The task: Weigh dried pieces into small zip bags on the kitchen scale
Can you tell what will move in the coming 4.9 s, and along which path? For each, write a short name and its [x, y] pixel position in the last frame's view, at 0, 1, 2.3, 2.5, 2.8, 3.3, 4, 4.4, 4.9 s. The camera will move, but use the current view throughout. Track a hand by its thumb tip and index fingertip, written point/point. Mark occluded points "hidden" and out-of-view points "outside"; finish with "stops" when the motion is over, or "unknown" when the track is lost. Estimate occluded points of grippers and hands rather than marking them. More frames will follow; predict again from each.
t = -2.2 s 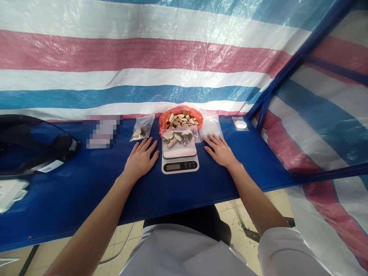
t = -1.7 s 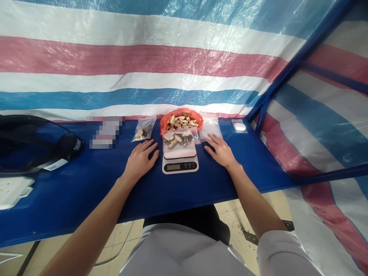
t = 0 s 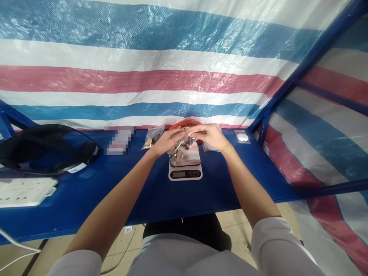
clear zip bag filled with dried pieces: [182, 149] [186, 148] [185, 152] [184, 153] [185, 153] [185, 154] stops
left hand: [187, 133]/[188, 132] [181, 129]/[183, 134] [175, 137]/[175, 139] [175, 138]/[174, 140] [176, 138]/[174, 141] [175, 138]/[174, 141] [178, 139]/[177, 141] stops
right hand: [190, 135]/[187, 133] [191, 129]/[188, 129] [192, 136]/[192, 138] [192, 136]/[192, 139] [192, 136]/[192, 138] [190, 136]/[190, 139] [187, 136]/[187, 139] stops

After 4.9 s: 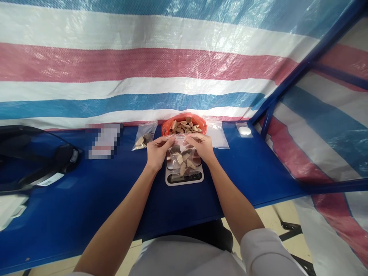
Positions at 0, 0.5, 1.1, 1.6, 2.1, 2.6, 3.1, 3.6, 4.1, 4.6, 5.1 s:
left hand: [176, 138]/[173, 140] [175, 139]/[174, 140] [178, 140]/[177, 141] [177, 139]/[176, 141] [179, 140]/[177, 141] [179, 140]/[178, 141] [181, 141]/[178, 140] [180, 140]/[178, 140] [176, 137]/[176, 138] [177, 138]/[176, 139] [167, 133]/[169, 134]

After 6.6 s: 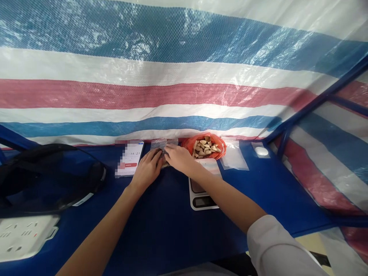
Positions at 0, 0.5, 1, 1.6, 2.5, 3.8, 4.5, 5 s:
left hand: [162, 159]/[163, 151] [162, 156]/[163, 150] [161, 154]/[161, 149] [169, 159]/[170, 152] [186, 173]/[187, 164] [185, 176]/[184, 166] [186, 174]/[185, 167] [198, 168]/[196, 162]
right hand: [166, 153]/[163, 148] [170, 159]/[166, 154] [171, 157]/[166, 153] [176, 162]/[171, 156] [225, 173]/[220, 165] [229, 160]/[226, 154] [236, 156]/[232, 154] [244, 160]/[236, 158]

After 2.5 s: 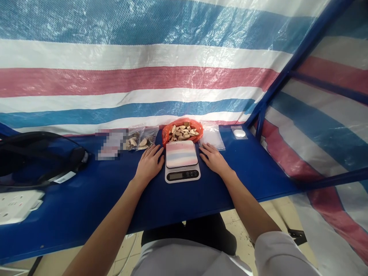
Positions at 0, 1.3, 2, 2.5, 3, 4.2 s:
clear zip bag: [212, 137] [212, 137] [209, 137] [204, 136] [184, 142] [179, 138]
left hand: [162, 155]/[164, 148] [162, 158]/[163, 150] [161, 156]/[163, 151] [166, 145]/[169, 143] [177, 132]/[183, 133] [171, 131]/[172, 133]
right hand: [201, 154]/[198, 148] [206, 143]/[204, 139] [210, 138]/[208, 137] [206, 135]/[203, 135] [193, 135]/[188, 136] [178, 125]/[177, 124]

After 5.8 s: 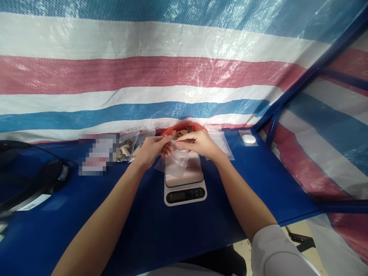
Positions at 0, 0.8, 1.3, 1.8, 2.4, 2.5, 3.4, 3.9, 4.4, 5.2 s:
clear zip bag: [175, 157] [179, 157] [178, 154] [182, 152] [181, 149] [181, 149] [182, 150] [175, 148] [166, 148] [160, 146]
left hand: [176, 136]/[174, 147] [181, 140]/[178, 149] [176, 142]/[173, 147] [194, 157]/[180, 129] [188, 153]/[179, 131] [190, 154]/[181, 132] [191, 159]/[184, 132] [188, 151]/[180, 133] [179, 143]/[171, 130] [173, 140]/[166, 129]
right hand: [176, 144]/[175, 146] [182, 145]/[182, 151] [187, 140]/[187, 143] [188, 141]/[185, 142] [190, 137]/[187, 138] [190, 135]/[187, 134] [183, 143]/[182, 144] [184, 137]/[181, 135] [185, 135]/[183, 136] [188, 136]/[184, 132]

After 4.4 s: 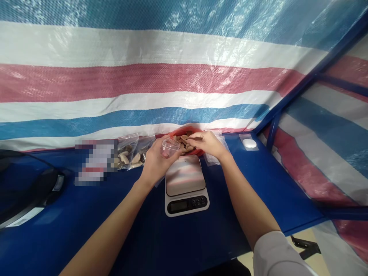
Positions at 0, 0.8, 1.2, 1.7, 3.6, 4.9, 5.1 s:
brown dried piece: hidden hidden hidden [187, 149] [175, 149] hidden hidden
left hand: [181, 150]/[172, 137] [174, 147]/[167, 135] [175, 147]/[167, 135] [180, 145]/[173, 133] [186, 156]/[181, 139] [179, 151]/[173, 136] [180, 152]/[175, 137]
right hand: [186, 141]/[184, 142] [189, 141]/[185, 137] [189, 141]/[186, 140] [187, 149]/[184, 149] [181, 149]/[175, 150] [194, 143]/[191, 147] [191, 143]/[187, 144]

